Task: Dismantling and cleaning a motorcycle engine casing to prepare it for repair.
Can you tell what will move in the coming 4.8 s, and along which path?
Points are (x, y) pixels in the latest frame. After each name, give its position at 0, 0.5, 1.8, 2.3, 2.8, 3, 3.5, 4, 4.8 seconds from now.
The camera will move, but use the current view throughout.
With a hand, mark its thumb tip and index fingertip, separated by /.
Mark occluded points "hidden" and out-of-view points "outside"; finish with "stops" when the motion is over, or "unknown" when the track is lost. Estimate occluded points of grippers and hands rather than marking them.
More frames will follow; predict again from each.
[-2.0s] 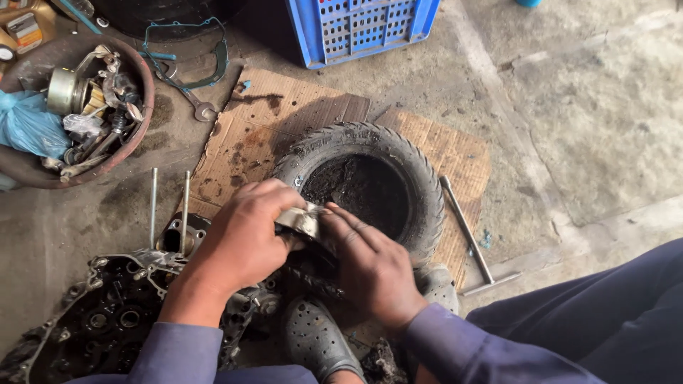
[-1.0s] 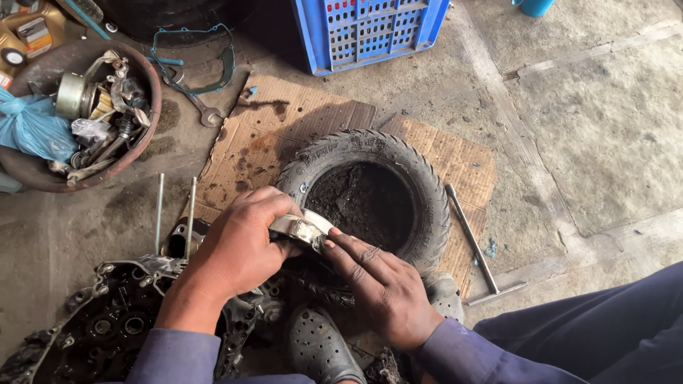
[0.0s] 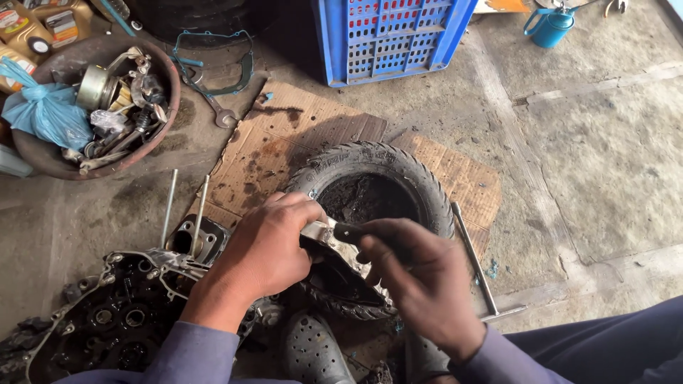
silver engine casing cover: (333, 252) (335, 251) (337, 266) (339, 283) (317, 260) (319, 263) (314, 256) (314, 252) (321, 256)
small dark piece of sandpaper: (346, 233) (349, 218) (338, 240) (346, 250) (343, 244) (326, 253) (335, 264) (336, 258) (351, 275)
left hand: (295, 248)/(321, 219) (297, 247)/(320, 220) (317, 264)/(323, 238) (318, 274)/(326, 256) (292, 263)/(294, 241) (290, 260)/(302, 239) (291, 255)/(299, 235) (288, 248)/(293, 229) (320, 287)/(308, 235)
right hand: (369, 246)/(362, 231) (359, 235)/(360, 224) (367, 261)/(344, 244) (379, 259)/(357, 238) (374, 254)/(350, 240) (363, 269)/(335, 250) (366, 286)/(333, 257) (360, 267)/(345, 258) (358, 273)/(344, 265)

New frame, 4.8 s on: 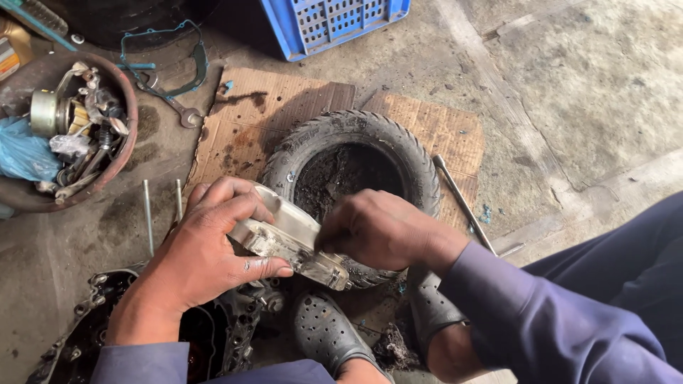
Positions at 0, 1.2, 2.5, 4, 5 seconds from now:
silver engine casing cover: (285, 240) (278, 237) (279, 238) (267, 229) (258, 222)
small dark piece of sandpaper: (319, 253) (339, 254) (320, 243) (329, 248) (346, 246)
left hand: (289, 271)/(269, 221) (272, 268)/(254, 217) (273, 269)/(256, 221) (261, 255)/(242, 214) (237, 235)/(222, 209)
right hand: (326, 249)/(311, 245) (350, 247)/(355, 260) (330, 241)/(335, 251) (336, 248)/(345, 258) (352, 243)/(354, 245)

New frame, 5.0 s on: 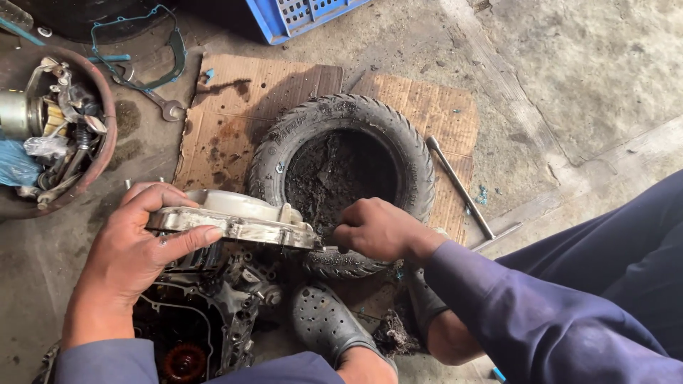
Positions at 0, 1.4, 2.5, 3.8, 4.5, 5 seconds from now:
small dark piece of sandpaper: (330, 239) (324, 227) (324, 251) (319, 246) stops
left hand: (213, 237)/(195, 211) (207, 216)/(185, 210) (187, 255)/(178, 229) (180, 238)/(174, 216) (184, 235)/(177, 213) (197, 236)/(186, 217)
right hand: (335, 236)/(338, 238) (329, 239)/(345, 245) (333, 252)/(331, 250) (325, 247)/(332, 250) (327, 248)/(326, 245) (327, 242)/(332, 240)

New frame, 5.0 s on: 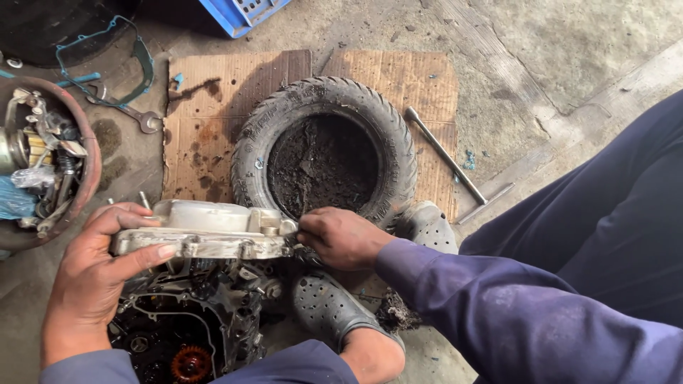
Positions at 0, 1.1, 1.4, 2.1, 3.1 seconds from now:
silver engine casing cover: (205, 234) (207, 230) (211, 229) (214, 230) (222, 228)
small dark piece of sandpaper: (296, 241) (306, 218) stops
left hand: (166, 249)/(154, 231) (164, 234)/(152, 224) (175, 226)/(157, 228) (188, 228)/(161, 229) (201, 224)/(164, 218)
right hand: (301, 236)/(308, 233) (309, 222)/(309, 233) stops

